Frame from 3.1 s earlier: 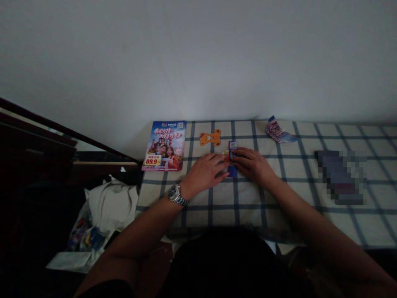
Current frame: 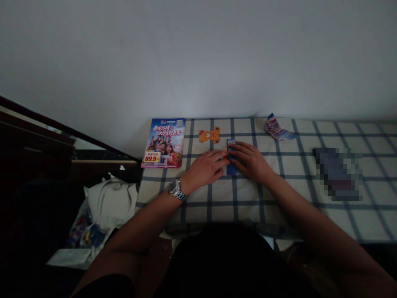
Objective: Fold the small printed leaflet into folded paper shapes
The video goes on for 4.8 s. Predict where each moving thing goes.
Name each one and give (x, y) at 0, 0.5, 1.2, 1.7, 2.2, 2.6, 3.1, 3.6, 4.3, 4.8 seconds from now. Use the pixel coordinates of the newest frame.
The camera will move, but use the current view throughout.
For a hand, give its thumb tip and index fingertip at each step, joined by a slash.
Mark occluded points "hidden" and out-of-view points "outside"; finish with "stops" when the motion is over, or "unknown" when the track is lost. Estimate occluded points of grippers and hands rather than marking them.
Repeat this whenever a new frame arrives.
right hand: (233, 162)/(228, 154) (234, 161)/(228, 153) (237, 156)/(232, 152) (237, 154)/(234, 154) (236, 155)/(234, 155) (237, 154)/(234, 154) (236, 142)/(234, 143) (236, 138)/(235, 139) (236, 156)/(235, 155) (237, 164)/(234, 157)

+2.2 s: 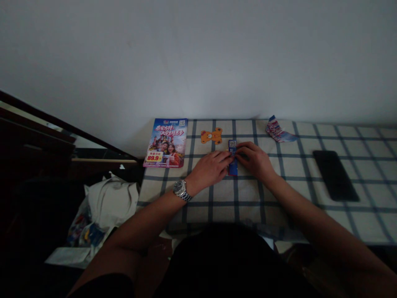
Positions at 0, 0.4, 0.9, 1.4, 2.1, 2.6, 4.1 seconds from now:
right hand: (237, 156)/(235, 155) (238, 155)/(235, 155) (237, 143)/(236, 144) (238, 139)/(236, 140) (237, 157)/(236, 156) (238, 165)/(235, 158) (238, 170)/(235, 160)

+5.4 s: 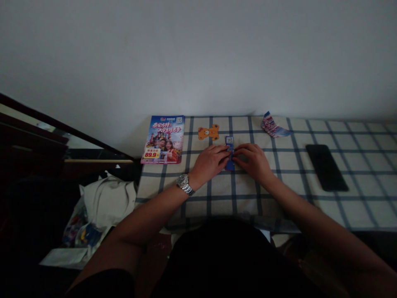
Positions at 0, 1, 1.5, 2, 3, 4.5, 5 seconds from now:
small folded blue printed leaflet: (230, 153) (230, 153) (258, 159) (280, 163) (281, 163) (232, 153) (227, 152)
left hand: (229, 159)/(232, 154) (230, 161)/(232, 153) (258, 170)/(260, 160) (278, 176)/(281, 166) (279, 176)/(282, 166) (228, 161)/(233, 154) (223, 160)/(229, 153)
right hand: (234, 158)/(234, 156) (237, 169)/(232, 158) (268, 168)/(269, 157) (298, 174)/(305, 162) (300, 174)/(308, 164) (243, 156)/(239, 150) (233, 156)/(229, 151)

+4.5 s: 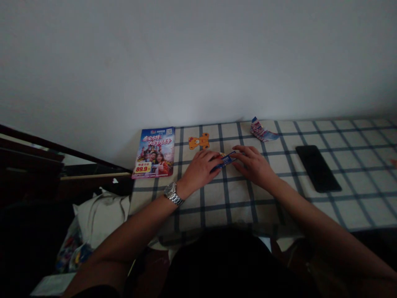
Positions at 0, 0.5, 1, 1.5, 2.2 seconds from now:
left hand: (221, 169)/(224, 162) (216, 168)/(221, 161) (218, 168)/(220, 160) (218, 165)/(219, 162) (214, 160)/(216, 158)
right hand: (235, 164)/(230, 157) (225, 164)/(220, 159) (224, 165)/(221, 159) (224, 163)/(221, 161) (224, 166)/(219, 161)

